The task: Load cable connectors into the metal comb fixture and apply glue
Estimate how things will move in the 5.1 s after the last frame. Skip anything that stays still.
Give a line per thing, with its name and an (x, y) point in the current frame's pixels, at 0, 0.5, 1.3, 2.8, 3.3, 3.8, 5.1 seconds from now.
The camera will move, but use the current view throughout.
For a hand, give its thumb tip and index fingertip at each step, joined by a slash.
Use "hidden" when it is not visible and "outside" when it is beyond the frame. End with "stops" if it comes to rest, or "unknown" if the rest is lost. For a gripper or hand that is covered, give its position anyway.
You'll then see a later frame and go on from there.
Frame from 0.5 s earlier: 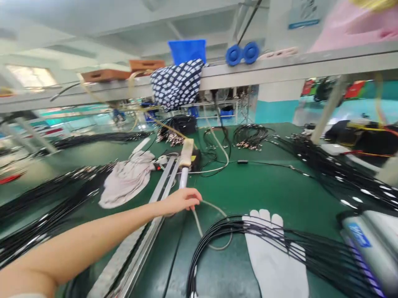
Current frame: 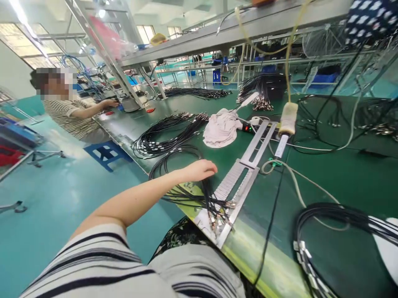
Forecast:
black cable with metal connector: hidden (219, 201) (234, 164) (238, 161) (234, 166) stops
black cable with metal connector: hidden hidden hidden hidden (217, 197) (234, 169) (230, 170)
left hand: (212, 174)/(217, 175) (217, 203)/(214, 201) (230, 161)/(231, 164) (228, 164)/(235, 166) (203, 191)/(205, 188) (226, 161)/(227, 164) (225, 160)/(220, 165)

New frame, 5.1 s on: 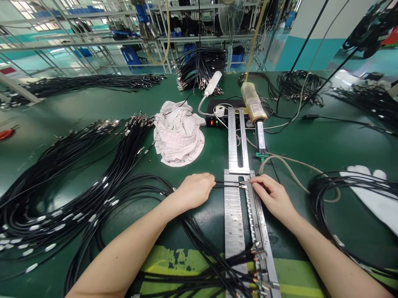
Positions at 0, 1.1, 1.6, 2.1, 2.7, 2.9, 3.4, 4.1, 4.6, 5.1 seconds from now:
black cable with metal connector: hidden hidden hidden (220, 242) (228, 192) (223, 190) stops
left hand: (212, 182)/(208, 190) (216, 182)/(212, 189) (215, 186)/(224, 185) (220, 236)/(223, 229) (225, 196)/(229, 199) (216, 188)/(218, 192) (216, 186)/(214, 192) (215, 188)/(217, 192) (213, 193)/(224, 190) (221, 230)/(221, 227)
right hand: (255, 183)/(250, 184) (253, 188)/(240, 183) (251, 190)/(237, 186) (251, 188)/(236, 181) (265, 192)/(257, 186) (265, 194)/(256, 188) (263, 195)/(253, 189) (255, 193)/(243, 188) (248, 197)/(237, 190) (261, 193)/(252, 186)

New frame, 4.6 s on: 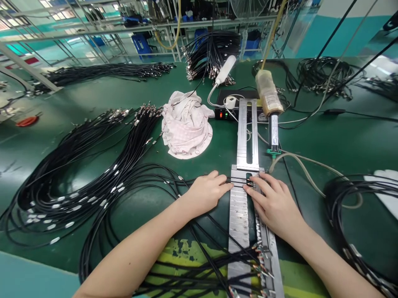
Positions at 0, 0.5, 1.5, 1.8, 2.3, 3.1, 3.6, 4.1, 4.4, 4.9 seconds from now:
black cable with metal connector: hidden (226, 235) (228, 192) (228, 191) (230, 189) (231, 190) (234, 191) stops
black cable with metal connector: hidden hidden hidden hidden hidden hidden hidden (235, 251) (236, 222) (239, 196)
left hand: (220, 188)/(231, 186) (226, 227)/(226, 223) (209, 188)/(211, 196) (208, 186)/(212, 193) (211, 182)/(214, 189) (221, 187)/(219, 194) (227, 197)/(230, 194) (232, 260)/(228, 247) (233, 226)/(232, 227) (231, 194)/(229, 200)
right hand: (256, 196)/(245, 187) (271, 193)/(262, 185) (274, 190)/(265, 183) (274, 191)/(264, 184) (274, 192)/(263, 184) (263, 198)/(248, 191) (251, 198)/(244, 195) (261, 199)/(253, 190) (268, 197)/(259, 189) (274, 194)/(264, 185)

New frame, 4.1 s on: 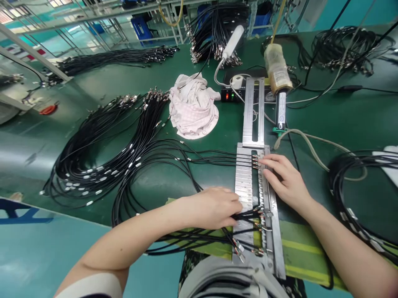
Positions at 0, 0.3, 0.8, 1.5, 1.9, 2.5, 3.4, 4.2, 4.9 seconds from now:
black cable with metal connector: (239, 214) (241, 191) (243, 171) (244, 171) (240, 171) (236, 170) stops
black cable with metal connector: hidden hidden hidden hidden hidden (232, 202) (236, 174) stops
left hand: (237, 219)/(234, 209) (238, 192)/(238, 193) (237, 167)/(235, 174) (237, 168)/(238, 171) (236, 171)/(236, 173) (231, 202)/(231, 198) (233, 171)/(232, 175) (233, 173)/(237, 176) (226, 221)/(226, 219)
right hand: (264, 171)/(257, 163) (271, 168)/(264, 161) (277, 166)/(268, 159) (273, 171)/(260, 165) (269, 178)/(251, 171) (267, 176)/(251, 171) (276, 170)/(264, 164) (272, 180)/(252, 176) (290, 167)/(273, 164)

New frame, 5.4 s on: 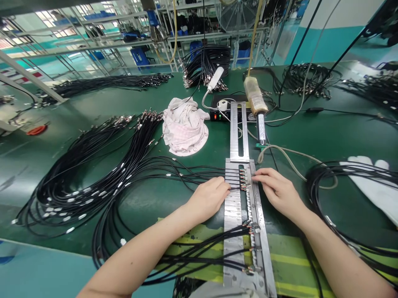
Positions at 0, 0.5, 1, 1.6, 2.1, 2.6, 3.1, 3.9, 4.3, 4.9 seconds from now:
black cable with metal connector: hidden hidden hidden hidden hidden hidden hidden (219, 234) (223, 194) (226, 194)
left hand: (228, 191)/(227, 193) (226, 192)/(225, 197) (227, 190)/(226, 197) (219, 195)/(226, 192) (241, 182)/(241, 185) (241, 181)/(240, 185) (242, 180)/(240, 185) (216, 238)/(214, 239) (216, 191)/(215, 196) (213, 194)/(218, 199)
right hand: (265, 181)/(253, 180) (263, 183)/(251, 183) (261, 186)/(248, 186) (251, 198)/(238, 194) (268, 202)/(256, 206) (269, 209)/(255, 207) (269, 210)/(255, 207) (265, 205)/(253, 204) (266, 200)/(253, 196) (263, 197)/(250, 196)

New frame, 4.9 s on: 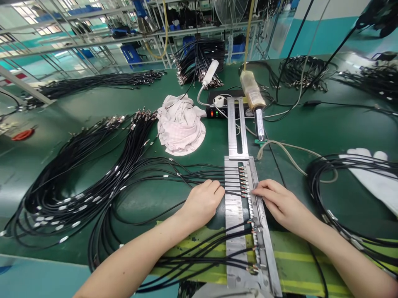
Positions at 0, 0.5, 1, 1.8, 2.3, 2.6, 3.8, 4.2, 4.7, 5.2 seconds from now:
black cable with metal connector: hidden hidden hidden (226, 233) (225, 210) (227, 207) (230, 210) (223, 210) stops
black cable with metal connector: hidden hidden hidden hidden hidden hidden hidden (225, 238) (220, 220) (223, 216)
left hand: (212, 193)/(218, 198) (214, 192)/(217, 199) (216, 196)/(228, 196) (224, 236)/(219, 235) (219, 211)/(218, 216) (217, 207)/(217, 214) (215, 216)/(228, 209) (224, 241)/(219, 241) (214, 222)/(213, 228) (204, 219)/(210, 225)
right hand: (265, 195)/(251, 194) (265, 194)/(251, 193) (264, 201)/(241, 195) (266, 196)/(247, 190) (266, 195)/(251, 189) (266, 196)/(252, 190) (255, 212)/(240, 212) (268, 206)/(248, 205) (274, 212)/(254, 210) (275, 214)/(253, 213)

